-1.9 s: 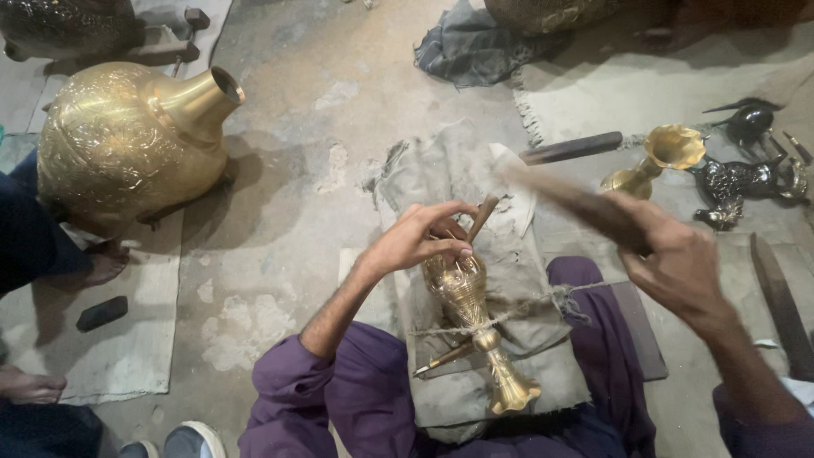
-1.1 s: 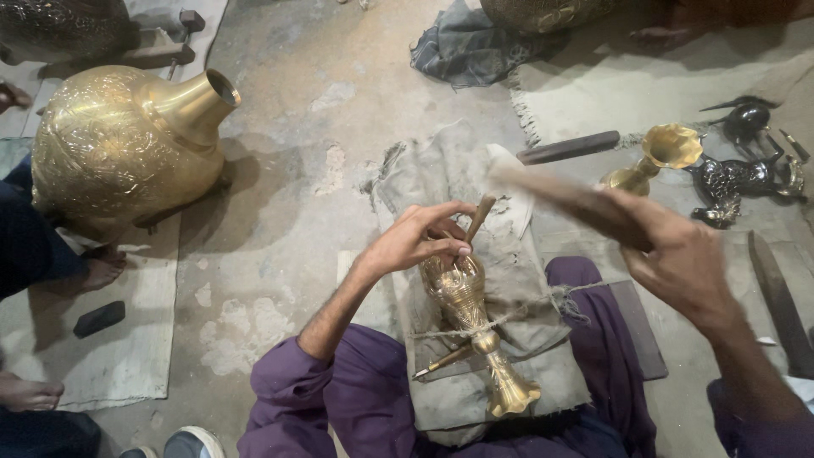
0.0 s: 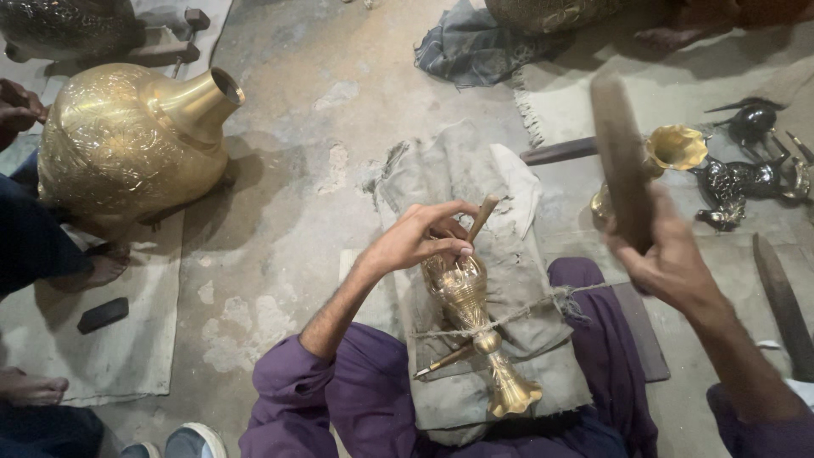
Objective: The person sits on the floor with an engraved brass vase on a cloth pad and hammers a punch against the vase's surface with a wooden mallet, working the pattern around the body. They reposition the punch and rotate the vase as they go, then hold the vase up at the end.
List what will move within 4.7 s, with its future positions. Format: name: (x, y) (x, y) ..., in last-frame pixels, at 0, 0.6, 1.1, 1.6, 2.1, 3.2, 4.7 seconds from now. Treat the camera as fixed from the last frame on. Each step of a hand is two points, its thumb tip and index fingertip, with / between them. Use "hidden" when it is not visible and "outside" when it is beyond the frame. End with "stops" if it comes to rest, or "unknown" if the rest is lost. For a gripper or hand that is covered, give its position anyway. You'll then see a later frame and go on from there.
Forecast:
wooden mallet stick: (625, 178) (608, 199) (585, 218) (612, 197) (587, 216) (616, 207) (579, 218)
right hand: (611, 246)/(606, 189) (625, 243)/(628, 186) (611, 247)/(600, 200) (618, 241)/(624, 186) (616, 243)/(606, 194) (603, 237)/(606, 189) (612, 245)/(606, 202)

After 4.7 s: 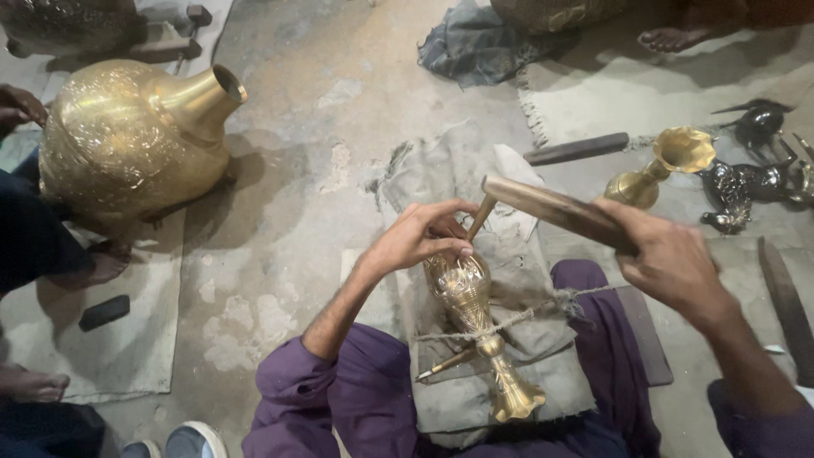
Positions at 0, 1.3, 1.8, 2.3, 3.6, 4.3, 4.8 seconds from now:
wooden mallet stick: (582, 220) (618, 225) (598, 213) (623, 191) (587, 216) (601, 206) (592, 220)
metal engraving punch: (478, 223) (479, 221) (481, 221) (478, 222) (477, 219) (474, 217) (461, 209)
left hand: (470, 249)/(479, 210) (469, 248)/(480, 209) (472, 245)/(483, 206) (470, 246)/(481, 209) (469, 244)/(479, 204) (466, 243)/(476, 203) (456, 226)/(461, 188)
right hand: (615, 248)/(610, 204) (607, 248)/(603, 202) (624, 251)/(617, 200) (613, 246)/(604, 187) (624, 254)/(609, 201) (629, 242)/(614, 188) (627, 257)/(612, 207)

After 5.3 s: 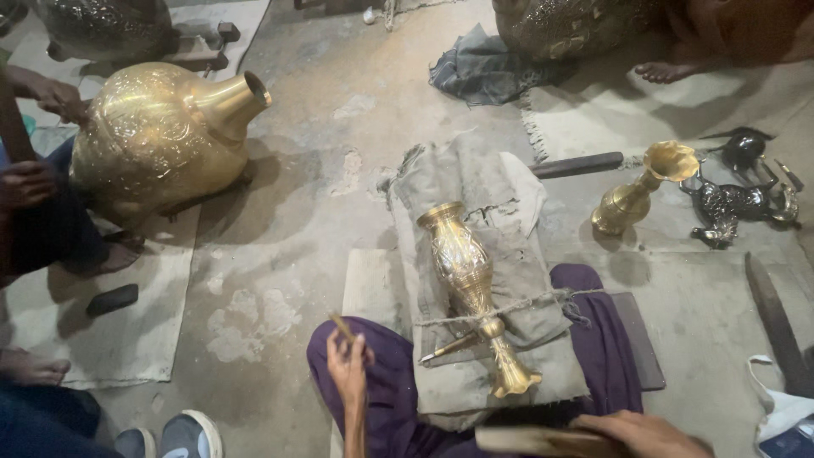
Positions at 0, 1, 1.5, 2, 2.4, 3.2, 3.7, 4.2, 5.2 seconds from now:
metal engraving punch: (347, 335) (477, 354) (533, 352) (481, 354) (475, 360) (501, 369) (480, 364) (447, 328) (390, 264)
left hand: (361, 328)/(349, 316) (500, 339)/(491, 331) (542, 351)/(535, 336) (495, 335)/(491, 330) (488, 347)/(483, 342) (509, 349)/(502, 345) (500, 348)/(501, 337) (481, 393)/(489, 400) (401, 278)/(390, 241)
right hand: (609, 449)/(575, 414) (541, 361)/(533, 344) (531, 363)/(523, 335) (529, 361)/(536, 353) (532, 375)/(535, 364) (529, 377)/(527, 363) (532, 401)/(529, 347) (532, 405)/(541, 395) (579, 440)/(570, 414)

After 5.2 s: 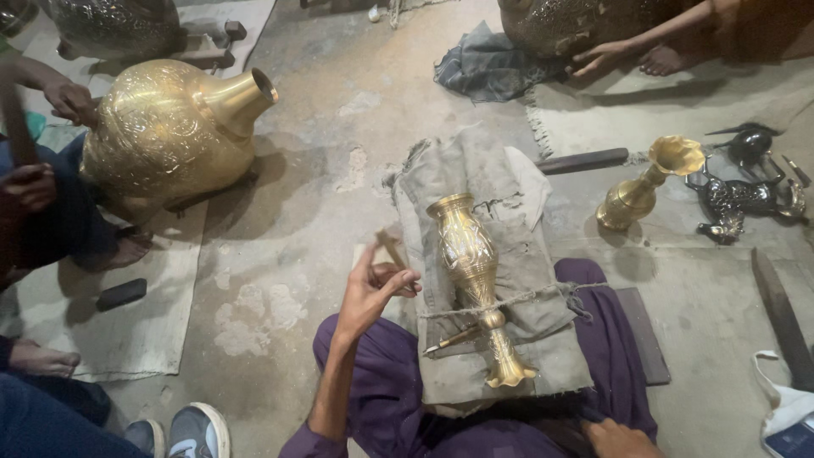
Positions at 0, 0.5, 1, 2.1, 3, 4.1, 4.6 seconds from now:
wooden mallet stick: hidden (624, 448) (644, 284) (590, 277) (593, 276) (652, 266) (608, 252)
metal engraving punch: (396, 258) (443, 220) (492, 228) (501, 250) (502, 248) (499, 241) (497, 236)
left hand: (406, 272)/(395, 236) (448, 243)/(441, 194) (479, 249)/(498, 215) (479, 258)/(514, 236) (479, 260)/(514, 234) (478, 254)/(507, 228) (483, 256)/(506, 224)
right hand: (583, 435)/(574, 410) outside/(647, 408) (605, 330)/(618, 314) (600, 300)/(615, 271) (629, 320)/(627, 267) (628, 287)/(637, 254) (639, 292)/(639, 248)

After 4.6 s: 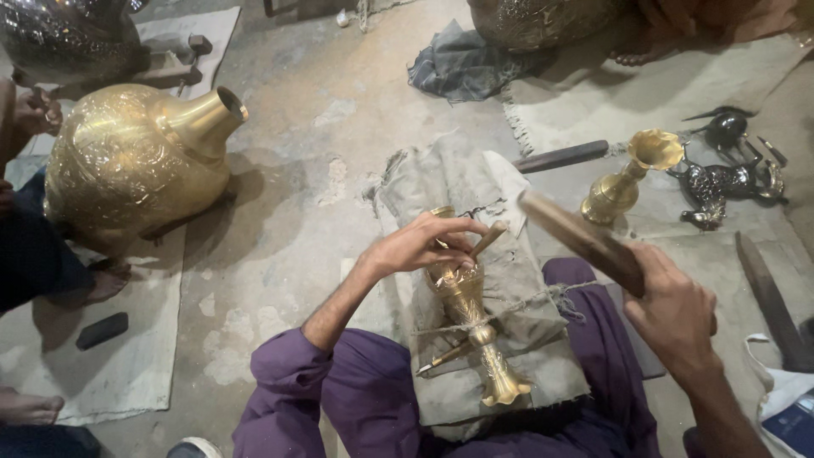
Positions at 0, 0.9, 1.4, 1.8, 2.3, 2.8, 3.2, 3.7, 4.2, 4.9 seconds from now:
wooden mallet stick: (595, 249) (646, 231) (591, 238) (614, 226) (591, 236) (581, 240) (595, 231) (580, 236) stops
metal engraving punch: (483, 243) (482, 245) (479, 236) (482, 241) (477, 242) (472, 244) (476, 237) (478, 238) (475, 236) (471, 232)
left hand: (471, 265)/(491, 230) (468, 263)/(488, 231) (467, 259)/(483, 224) (470, 262)/(488, 227) (465, 262)/(483, 228) (461, 265)/(476, 232) (466, 257)/(479, 224) (465, 259)/(483, 224) (465, 258)/(477, 224) (465, 255)/(475, 219)
right hand: (629, 287)/(626, 244) (599, 270)/(606, 231) (610, 278)/(611, 230) (614, 266)/(626, 213) (605, 261)/(609, 223) (610, 261)/(608, 222) (610, 270)/(610, 215) (609, 264)/(601, 214) (606, 263)/(594, 211) (603, 268)/(597, 215)

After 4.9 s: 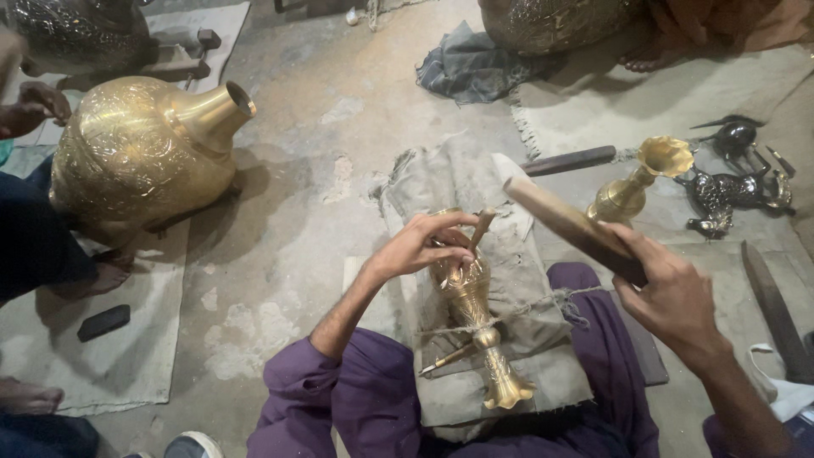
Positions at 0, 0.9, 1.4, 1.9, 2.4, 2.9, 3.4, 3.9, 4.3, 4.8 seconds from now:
wooden mallet stick: (589, 238) (631, 224) (624, 233) (596, 225) (614, 234) (620, 232) (620, 202) (605, 212) (616, 209) (596, 202)
right hand: (609, 274)/(604, 220) (609, 251)/(616, 202) (609, 258)/(610, 212) (623, 262)/(615, 206) (606, 251)/(611, 204) (605, 254)/(610, 210) (622, 246)/(625, 193) (606, 239)/(603, 199) (608, 246)/(616, 192) (609, 247)/(612, 188)

